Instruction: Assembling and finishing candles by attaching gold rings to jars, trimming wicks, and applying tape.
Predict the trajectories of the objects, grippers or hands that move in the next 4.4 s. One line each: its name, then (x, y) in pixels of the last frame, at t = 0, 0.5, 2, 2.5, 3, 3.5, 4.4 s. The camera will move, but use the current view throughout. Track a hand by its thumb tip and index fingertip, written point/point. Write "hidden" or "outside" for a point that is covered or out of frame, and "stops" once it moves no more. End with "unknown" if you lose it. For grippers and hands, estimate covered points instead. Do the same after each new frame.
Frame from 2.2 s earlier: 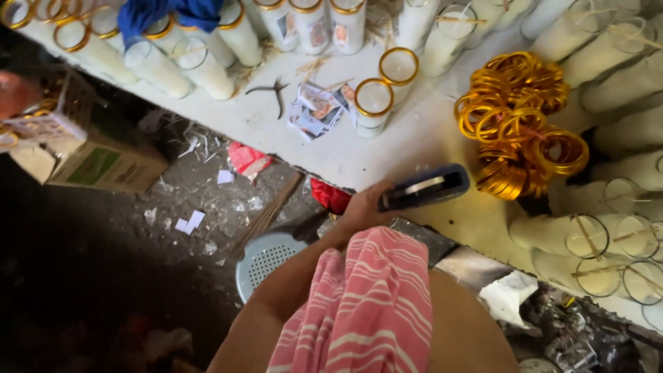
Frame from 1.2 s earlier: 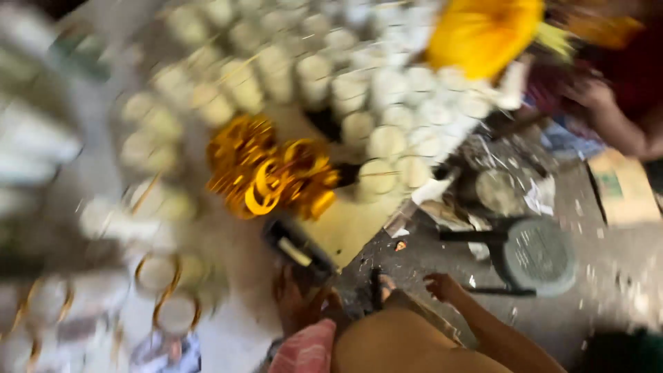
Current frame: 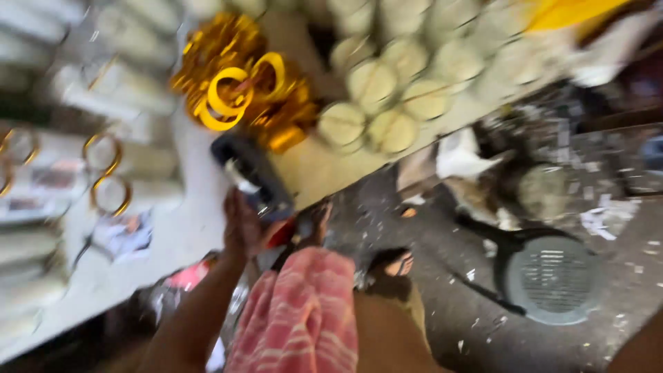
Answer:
blue tape dispenser: (252, 178) (251, 176) (230, 179) stops
red-handled scissors: hidden hidden (336, 272) (364, 313) (362, 323) (263, 287) (233, 248)
white candle in glass jar: (343, 126) (343, 126) (343, 126) (343, 126) (322, 193) (198, 238) (189, 236)
wooden wick-holder stick: (342, 122) (342, 122) (342, 122) (342, 122) (268, 176) (203, 222) (215, 200)
left hand: (283, 228)/(240, 193) (280, 226)/(243, 189) (246, 227)/(210, 204) (326, 200)/(288, 152) (315, 230)/(293, 190) (204, 265)/(168, 241) (189, 267)/(165, 234)

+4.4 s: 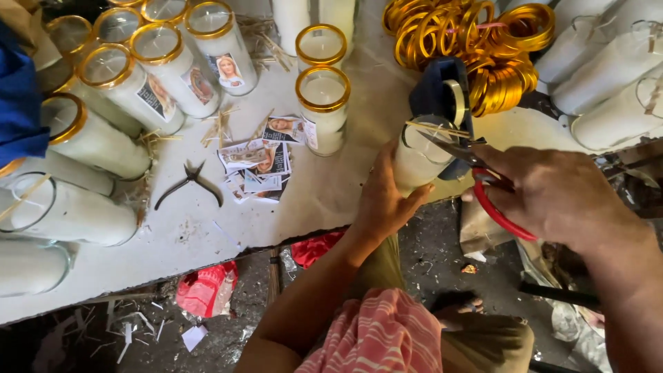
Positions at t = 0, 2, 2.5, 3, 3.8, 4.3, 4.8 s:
red-handled scissors: (485, 178) (524, 140) stops
white candle in glass jar: (423, 153) (421, 143) (421, 143) (421, 143) (421, 143) (421, 143) (438, 140)
small black cutting pliers: (191, 181) (192, 169) (209, 196) (459, 281) (523, 311) (519, 363) (498, 325)
wooden wick-holder stick: (437, 130) hidden (375, 85) stops
left hand: (431, 187)/(398, 141) (226, 166)/(185, 158) (219, 187)/(202, 167) (471, 284)/(478, 264) (377, 276)/(366, 275) (407, 241)/(395, 228) (465, 177)/(432, 120)

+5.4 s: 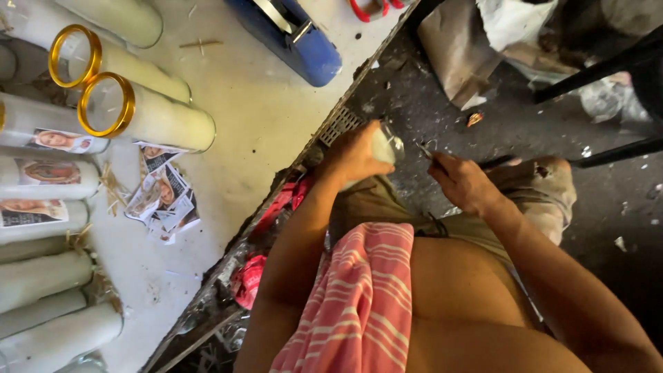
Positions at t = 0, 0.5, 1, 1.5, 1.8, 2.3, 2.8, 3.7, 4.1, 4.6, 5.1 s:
white candle in glass jar: (379, 148) (382, 148) (380, 145) (368, 151) (354, 151) (358, 149) (378, 149) (377, 147) stops
small black cutting pliers: (428, 153) (416, 156) (427, 123) (424, 123) (396, 107) (422, 144) (415, 160) (413, 149) stops
left hand: (391, 169)/(378, 136) (410, 153)/(383, 138) (400, 160)/(380, 133) (386, 167)/(371, 138) (370, 160)/(363, 138) (374, 155)/(359, 129) (402, 155)/(381, 141) (402, 148)/(379, 140) (401, 149)/(378, 139) (399, 144)/(378, 138) (398, 142)/(375, 139)
right hand: (429, 172)/(430, 160) (413, 166)/(415, 161) (397, 142)/(394, 132) (391, 147)/(395, 140) (372, 134)/(369, 124) (411, 157)/(411, 160) (413, 172)/(412, 165) (415, 159)/(425, 162) (409, 157)/(417, 162) stops

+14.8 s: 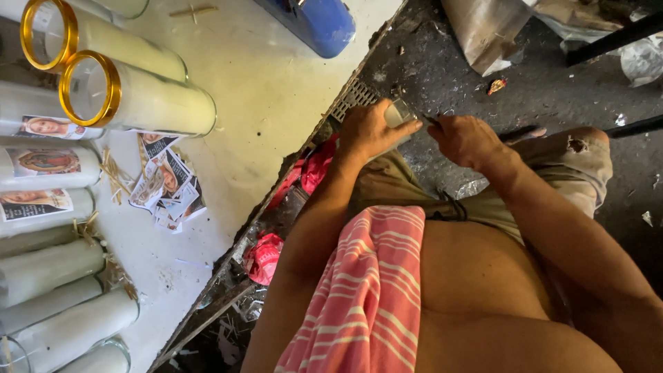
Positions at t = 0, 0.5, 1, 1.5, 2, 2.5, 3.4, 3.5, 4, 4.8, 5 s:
white candle in glass jar: (394, 123) (395, 123) (397, 121) (393, 129) (383, 138) (233, 123) (205, 126) (222, 130) stops
small black cutting pliers: (431, 121) (427, 126) (426, 121) (459, 104) (473, 94) (293, 92) (278, 97) stops
left hand: (423, 128)/(392, 123) (422, 130)/(393, 122) (424, 128)/(396, 121) (416, 151)/(398, 119) (409, 153)/(377, 135) (256, 155)/(167, 144) (227, 169)/(142, 157) (191, 187)/(91, 172) outside outside outside
right hand: (429, 131)/(441, 138) (424, 131)/(434, 138) (436, 129)/(445, 133) (452, 127)/(455, 129) (477, 121)/(474, 107) (306, 97)/(291, 79) outside outside outside outside outside

